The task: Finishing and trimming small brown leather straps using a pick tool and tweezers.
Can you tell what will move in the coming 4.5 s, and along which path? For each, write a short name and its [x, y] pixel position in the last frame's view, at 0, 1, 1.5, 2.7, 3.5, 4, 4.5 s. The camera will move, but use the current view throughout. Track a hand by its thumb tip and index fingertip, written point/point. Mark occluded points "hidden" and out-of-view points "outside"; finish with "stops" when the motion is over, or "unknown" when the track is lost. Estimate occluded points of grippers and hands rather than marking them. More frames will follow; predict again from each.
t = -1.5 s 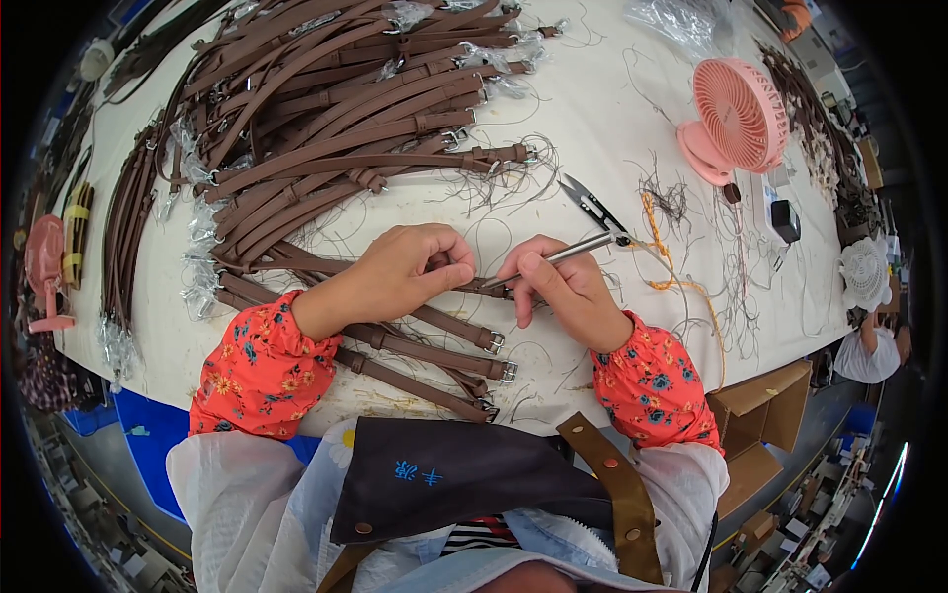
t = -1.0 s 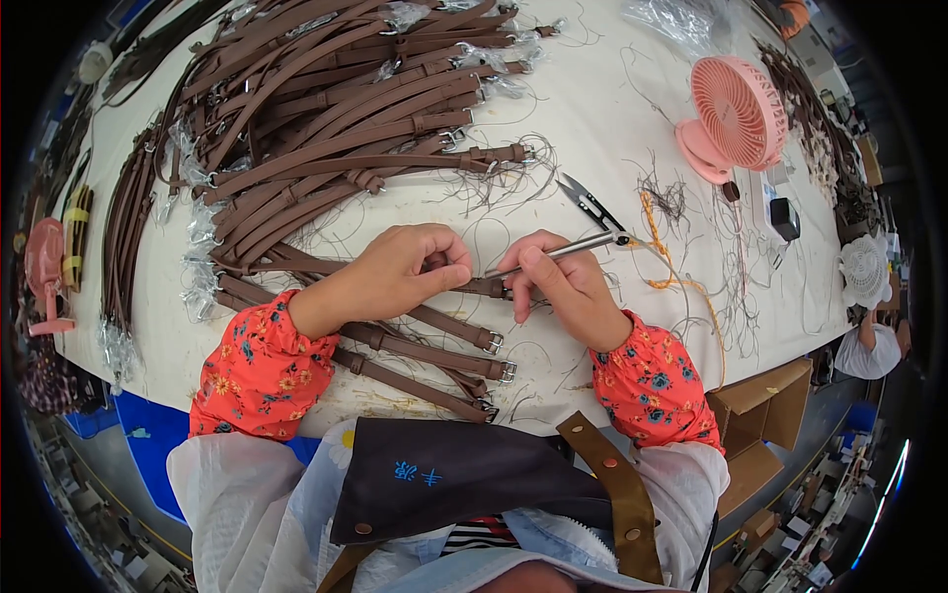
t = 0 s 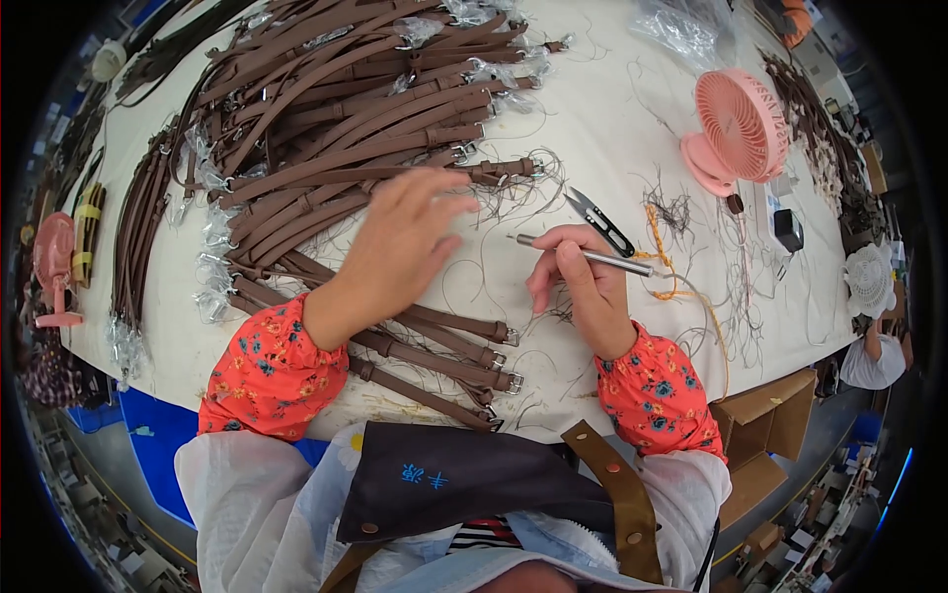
silver pen-shaped pick tool: [585, 255] [562, 259] [556, 261] [547, 263] [578, 246] [562, 260] [561, 260]
brown leather strap with buckle: [355, 175] [388, 219] [384, 235] [373, 254] [367, 263] stops
left hand: [458, 254]/[474, 229] [330, 146]/[315, 142] [292, 164]/[277, 143] [478, 290]/[483, 262] [468, 292]/[468, 278] stops
right hand: [565, 245]/[534, 250] [531, 257]/[530, 246] [523, 269]/[518, 256] [521, 266]/[517, 252] [574, 232]/[538, 247] [545, 251]/[522, 273] [541, 253]/[519, 284]

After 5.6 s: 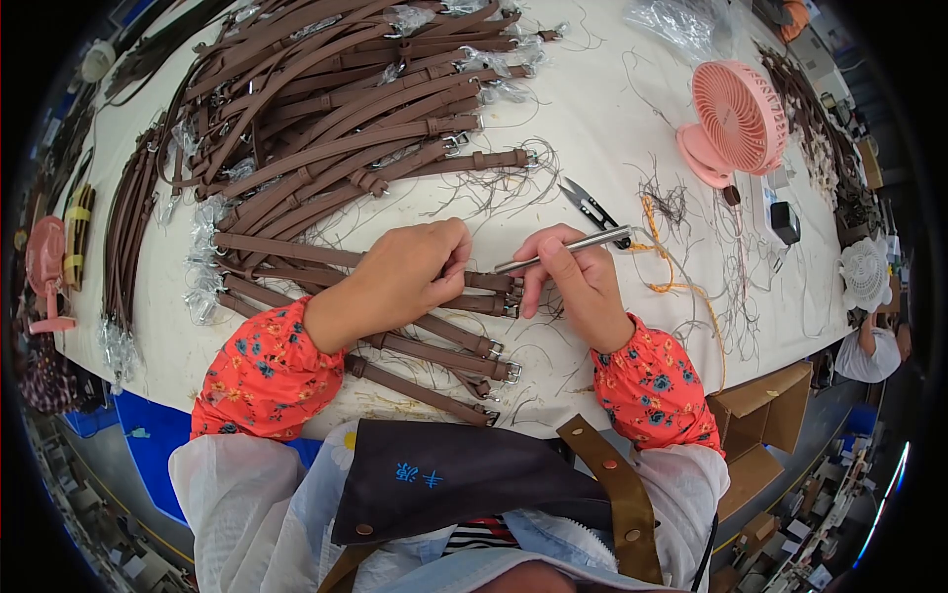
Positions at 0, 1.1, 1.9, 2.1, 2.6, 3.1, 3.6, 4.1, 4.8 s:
silver pen-shaped pick tool: [563, 249] [558, 249] [568, 243] [573, 242] [554, 251] [583, 237] [561, 248] stops
left hand: [457, 276]/[455, 264] [467, 262]/[464, 257] [452, 278]/[454, 258] [450, 280]/[448, 262] [447, 292]/[459, 264] [465, 292]/[473, 286] [459, 257]/[459, 250] stops
right hand: [546, 238]/[517, 265] [541, 240]/[515, 261] [559, 230]/[526, 246] [553, 233]/[525, 240] [531, 248]/[515, 237] [577, 222]/[543, 198] [548, 237]/[517, 250] [535, 243]/[508, 264] [534, 243]/[506, 267]

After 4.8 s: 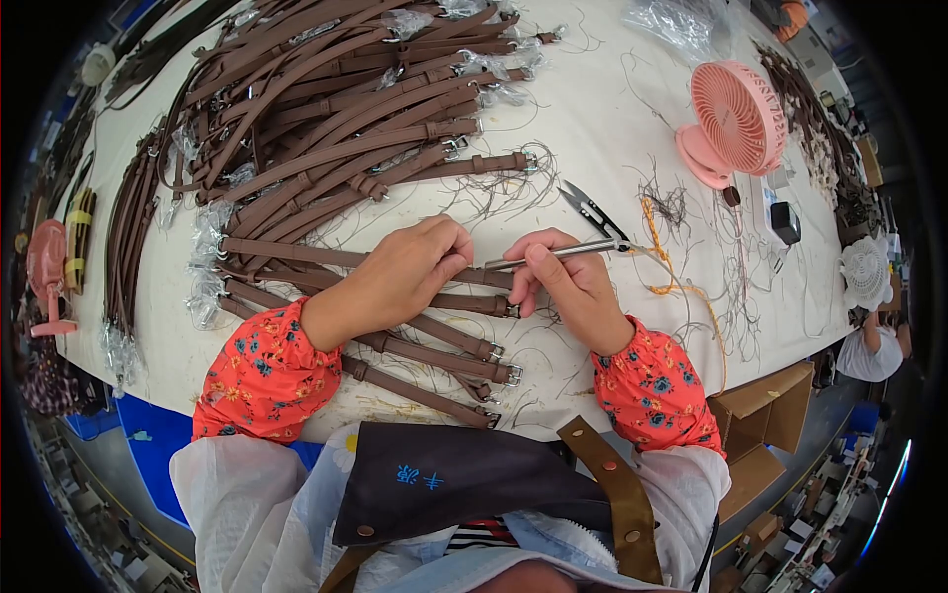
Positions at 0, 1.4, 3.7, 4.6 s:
brown leather strap with buckle: [355, 259] [336, 252] [334, 260] [341, 234]
right hand: [533, 247]/[506, 270] [518, 260]/[516, 245] [510, 278]/[511, 266] [519, 268]/[521, 252]

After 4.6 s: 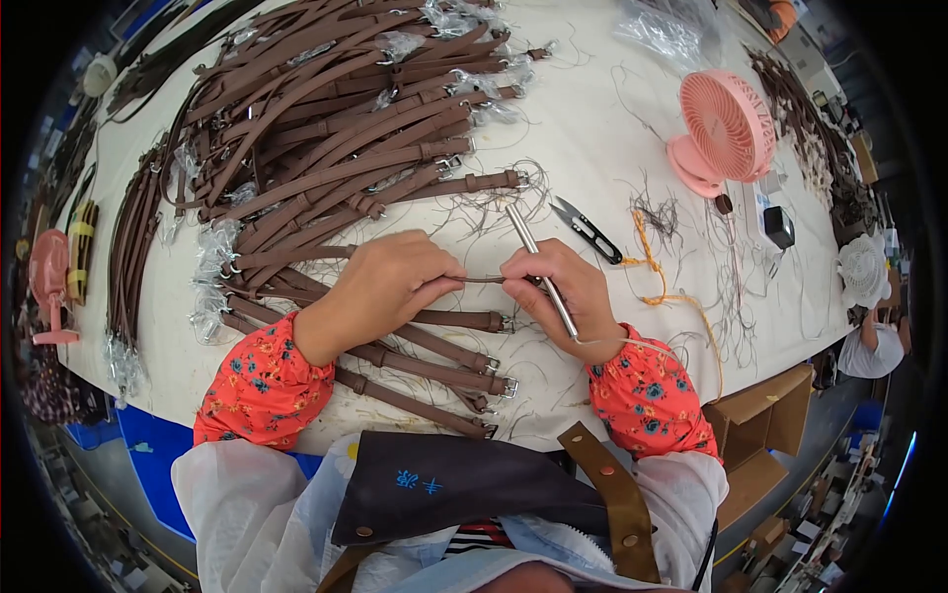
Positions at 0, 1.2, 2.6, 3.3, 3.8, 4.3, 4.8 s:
silver pen-shaped pick tool: [541, 271] [579, 241] [553, 263] [555, 266] [553, 270] [551, 269] [568, 266]
brown leather strap with buckle: [341, 252] [357, 290] [355, 288] [352, 287] [349, 286] [350, 286] [322, 298]
left hand: [445, 284]/[457, 264] [479, 292]/[474, 285] [473, 286]/[465, 278] [461, 308]/[462, 294] [469, 293]/[465, 288] [470, 294]/[465, 289] [463, 325]/[467, 314]
right hand: [513, 284]/[515, 268] [573, 231]/[544, 209] [537, 256]/[514, 283] [540, 256]/[517, 279] [533, 262]/[515, 301] [531, 263]/[515, 305] [544, 261]/[526, 271]

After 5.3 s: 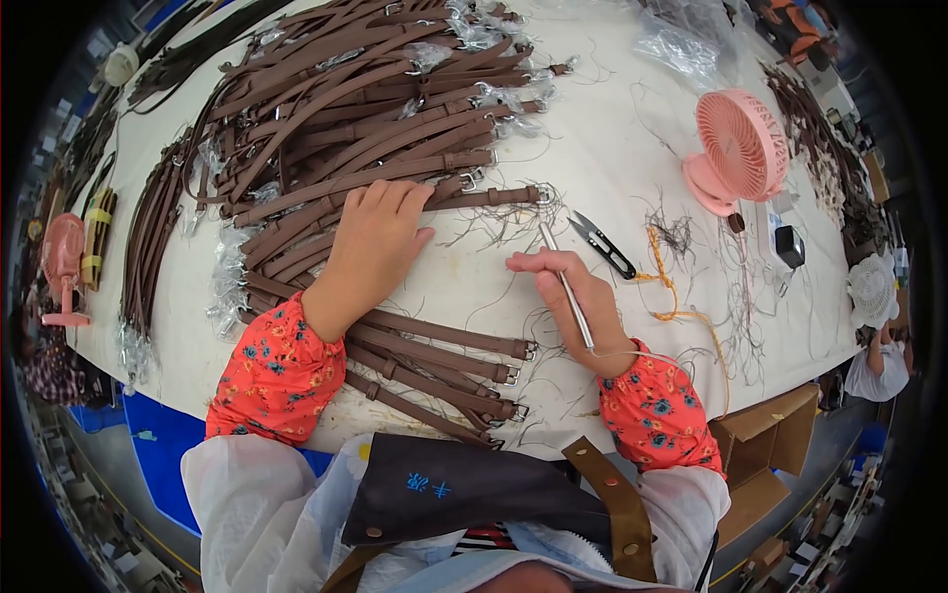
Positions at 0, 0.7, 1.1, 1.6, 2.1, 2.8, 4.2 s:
silver pen-shaped pick tool: [567, 286] [555, 296] [552, 293] [576, 287] [594, 269] [578, 278] [585, 278]
brown leather strap with buckle: [329, 222] [367, 286] [360, 289] [368, 295] stops
left hand: [426, 229]/[430, 196] [478, 287]/[489, 278] [469, 264]/[479, 242] [484, 292]/[481, 286] [487, 292]/[484, 284] [483, 294]/[482, 284] [485, 303]/[490, 275]
right hand: [544, 274]/[534, 260] [523, 308]/[522, 281] [524, 307]/[521, 278] [550, 282]/[538, 250] [575, 261]/[545, 269] [557, 271]/[533, 291] [564, 271]/[538, 286]

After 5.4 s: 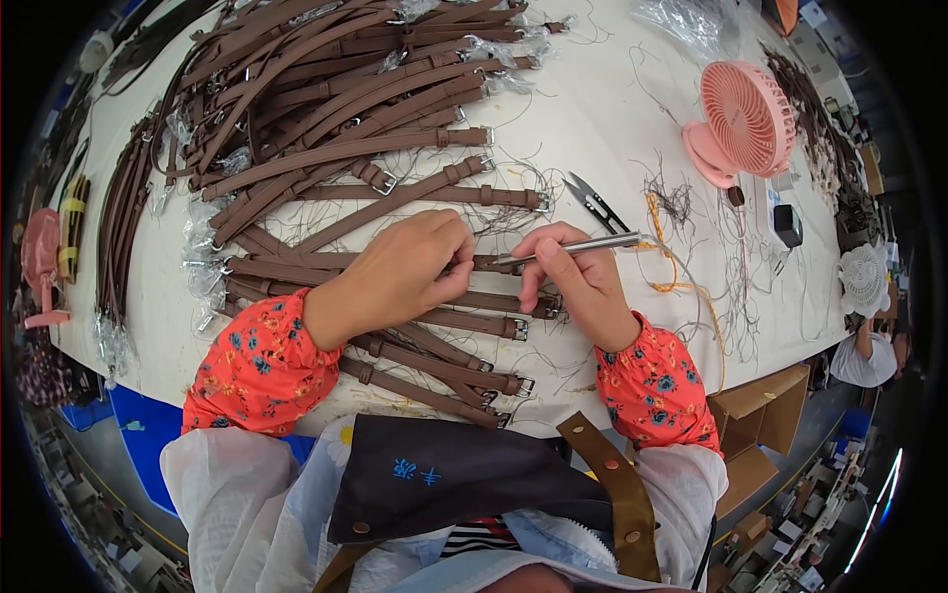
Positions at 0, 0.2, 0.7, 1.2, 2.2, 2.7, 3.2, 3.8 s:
silver pen-shaped pick tool: [570, 249] [570, 248] [566, 250] [573, 246] [588, 237] [591, 229] [572, 246] [565, 250]
left hand: [461, 269]/[458, 257] [465, 263]/[461, 252] [468, 260]/[460, 248] [470, 259]/[461, 248] [468, 286]/[464, 259] [483, 281]/[478, 265] [471, 259]/[463, 249] [480, 255]/[467, 255]

